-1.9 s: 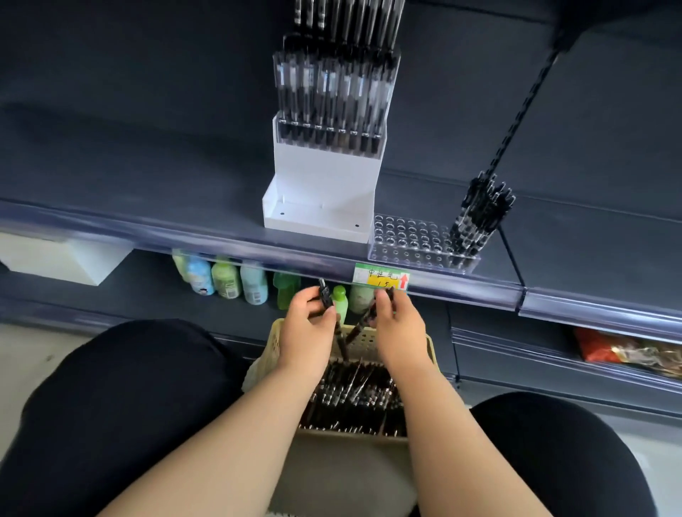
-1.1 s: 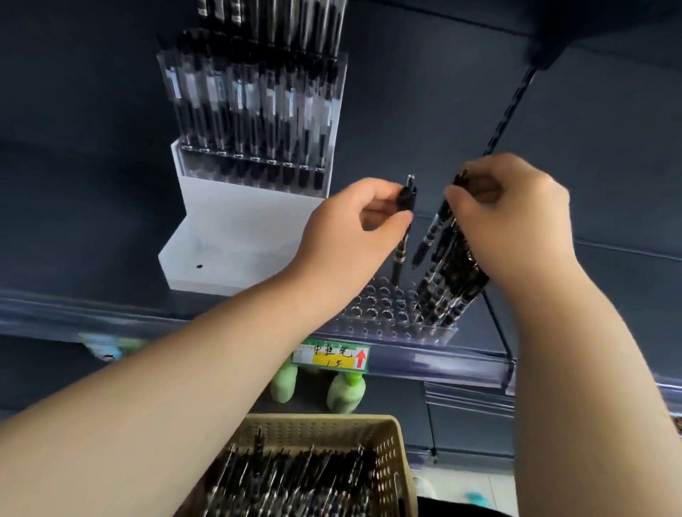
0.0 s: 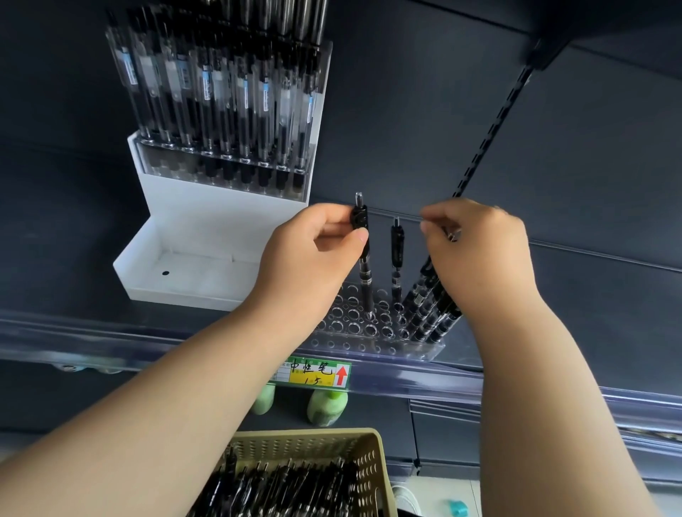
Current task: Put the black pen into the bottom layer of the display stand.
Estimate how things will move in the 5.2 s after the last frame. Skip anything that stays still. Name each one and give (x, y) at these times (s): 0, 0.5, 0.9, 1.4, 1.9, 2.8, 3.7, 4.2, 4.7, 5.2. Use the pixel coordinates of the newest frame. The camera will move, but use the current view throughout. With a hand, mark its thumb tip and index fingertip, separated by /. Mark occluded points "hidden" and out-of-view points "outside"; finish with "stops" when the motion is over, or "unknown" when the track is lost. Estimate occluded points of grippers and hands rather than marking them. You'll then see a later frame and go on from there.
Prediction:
black retractable pen: (396, 262) (399, 265) (414, 267) (411, 269) hidden hidden hidden hidden hidden hidden
black retractable pen: (363, 254) (362, 253) (369, 257) (387, 251) (416, 273) hidden hidden hidden hidden hidden
black retractable pen: hidden hidden hidden hidden hidden hidden hidden (269, 488) (275, 466) (367, 397)
black retractable pen: hidden hidden hidden hidden hidden hidden (251, 494) (252, 494) (255, 473) (305, 405)
left hand: (365, 232)/(370, 211) (362, 226)/(368, 209) (373, 233)/(379, 215) (388, 230)/(395, 210) (425, 271)/(429, 258) (283, 376)/(300, 346) (247, 488)/(240, 469) (251, 500)/(250, 483) (260, 482)/(256, 447) (329, 407)/(318, 412)
right hand: (429, 218)/(419, 207) (434, 226)/(401, 208) (465, 230)/(440, 227) (450, 227)/(424, 218) (468, 225)/(437, 211) (348, 387)/(324, 372) (269, 502)/(281, 509) (256, 497)/(262, 511) (265, 471)/(272, 470) (358, 373)/(380, 362)

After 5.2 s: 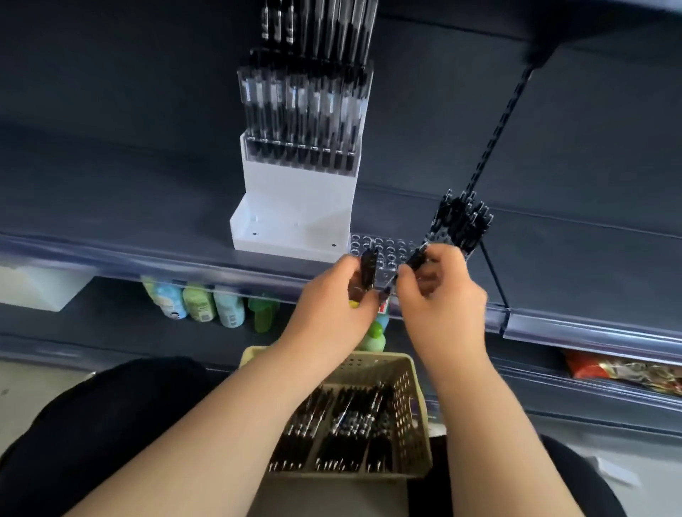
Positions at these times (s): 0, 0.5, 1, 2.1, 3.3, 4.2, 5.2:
black retractable pen: (405, 273) (444, 205) (448, 214) (439, 215) hidden hidden hidden
black retractable pen: (367, 284) (417, 200) (415, 205) (429, 212) hidden hidden hidden
left hand: (380, 288)/(375, 284) (422, 203)/(424, 187) (422, 206)/(420, 190) (438, 206)/(436, 197) (370, 282)/(373, 271) (300, 406)/(308, 397) (318, 394)/(319, 391)
right hand: (399, 264)/(412, 253) (460, 179)/(466, 175) (459, 184)/(462, 185) (458, 195)/(454, 185) (385, 267)/(384, 265) (345, 407)/(343, 407) (320, 387)/(321, 404)

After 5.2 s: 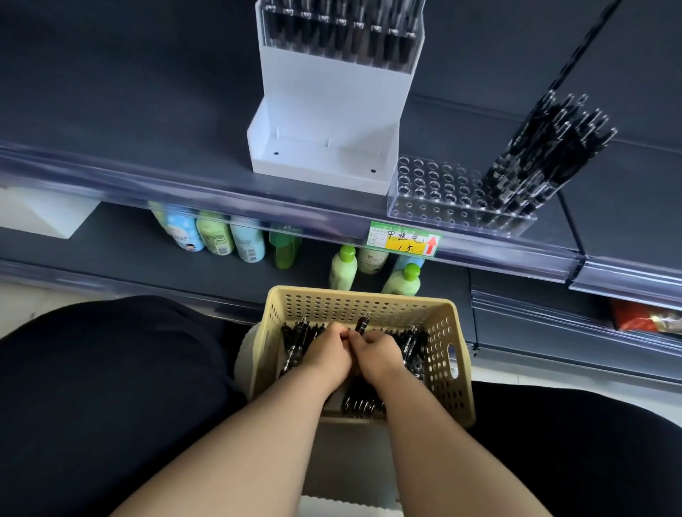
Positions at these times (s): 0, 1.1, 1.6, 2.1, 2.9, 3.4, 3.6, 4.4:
black retractable pen: (357, 339) (379, 339) (442, 248) (545, 61) (521, 113) (517, 107) (517, 109) (506, 130)
black retractable pen: hidden (365, 328) (419, 246) (466, 124) (460, 113) (465, 113) (464, 114) (469, 116)
left hand: (348, 338)/(348, 334) (372, 331)/(371, 308) (440, 247)/(436, 231) (490, 112)/(498, 83) (477, 88)/(474, 69) (484, 89)/(480, 72) (484, 89)/(480, 72) (489, 92)/(488, 73)
right hand: (350, 331)/(352, 348) (397, 311)/(394, 314) (478, 229)/(456, 215) (616, 17)/outside (571, 42)/(553, 35) (564, 41)/(550, 34) (571, 41)/(555, 37) (570, 82)/(533, 74)

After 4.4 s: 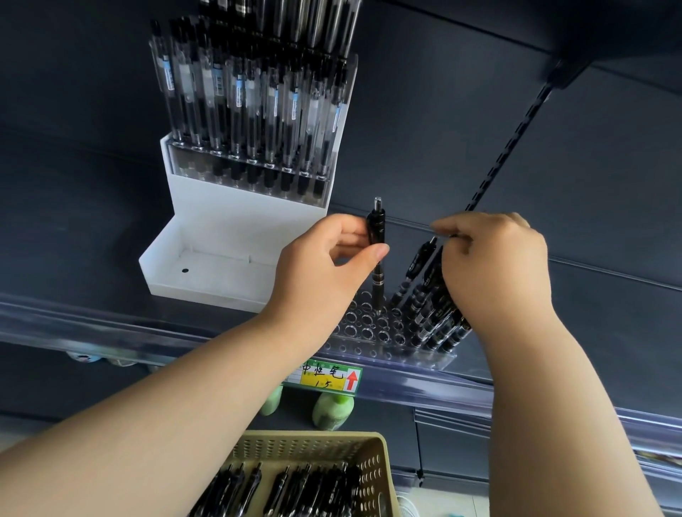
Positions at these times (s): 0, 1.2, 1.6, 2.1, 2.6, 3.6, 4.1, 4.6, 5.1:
black retractable pen: (415, 271) (433, 281) hidden hidden hidden hidden hidden hidden hidden
black retractable pen: (378, 256) (415, 272) stops
black retractable pen: hidden hidden hidden hidden hidden hidden (255, 494) (270, 504) (342, 410)
black retractable pen: hidden hidden hidden hidden hidden (251, 515) (243, 497) (218, 494) (300, 391)
left hand: (387, 247)/(383, 231) (423, 281)/(417, 272) (402, 292)/(396, 274) (272, 410)/(282, 381) outside/(221, 487) outside/(229, 507) (237, 511)/(240, 490) (230, 482)/(220, 475) (309, 373)/(309, 353)
right hand: (464, 239)/(433, 225) (473, 244)/(434, 218) (470, 247)/(434, 220) (332, 445)/(307, 425) outside outside (250, 501)/(250, 503) (260, 507)/(270, 491) (346, 371)/(352, 424)

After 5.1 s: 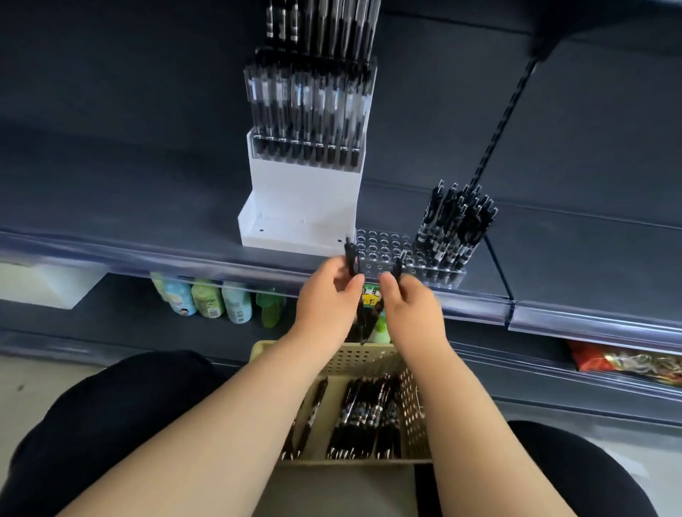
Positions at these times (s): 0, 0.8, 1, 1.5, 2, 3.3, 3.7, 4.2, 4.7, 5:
black retractable pen: (385, 295) (450, 193) (447, 200) (433, 211) hidden hidden hidden hidden hidden hidden
black retractable pen: (356, 286) (411, 184) (401, 188) (403, 191) (410, 196) (432, 214) stops
left hand: (361, 273)/(359, 262) (418, 173)/(420, 160) (408, 175)/(408, 162) (409, 176)/(410, 164) (416, 184)/(415, 171) (435, 234)/(435, 223) (424, 234)/(423, 228) (370, 261)/(378, 244) (297, 405)/(300, 394) (289, 403)/(295, 397)
right hand: (385, 271)/(392, 303) (452, 162)/(461, 159) (448, 171)/(452, 163) (448, 183)/(443, 173) (443, 189)/(431, 183) (458, 185)/(444, 178) (477, 179)/(450, 173) (428, 244)/(403, 231) (358, 401)/(350, 396) (332, 420)/(329, 413)

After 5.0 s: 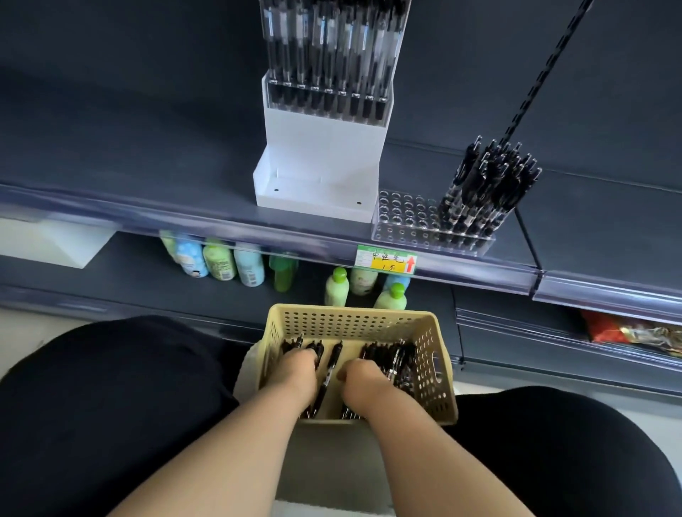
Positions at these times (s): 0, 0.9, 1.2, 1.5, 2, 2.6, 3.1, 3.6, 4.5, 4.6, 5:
black retractable pen: hidden (331, 366) (325, 374) (330, 363) (359, 316) (480, 140) (459, 136) (455, 140) (442, 159) (444, 160) (451, 157)
black retractable pen: hidden (325, 368) (318, 373) (319, 367) (320, 317) (399, 173) (432, 139) (426, 143) (408, 150) (408, 149) (440, 154)
left hand: (305, 366)/(310, 359) (314, 366)/(320, 367) (314, 375)/(319, 366) (319, 364)/(318, 350) (325, 306)/(316, 293) (407, 166)/(405, 150) (442, 133)/(440, 116) (437, 138)/(433, 123) (416, 141)/(414, 127) (417, 141)/(415, 126) (447, 148)/(448, 132)
right hand: (348, 382)/(344, 376) (320, 362)/(324, 381) (318, 363)/(322, 375) (324, 351)/(331, 363) (379, 296)/(377, 289) (496, 120)/(501, 92) (462, 121)/(463, 106) (457, 124)/(462, 105) (467, 142)/(444, 136) (473, 142)/(448, 140) (487, 133)/(458, 119)

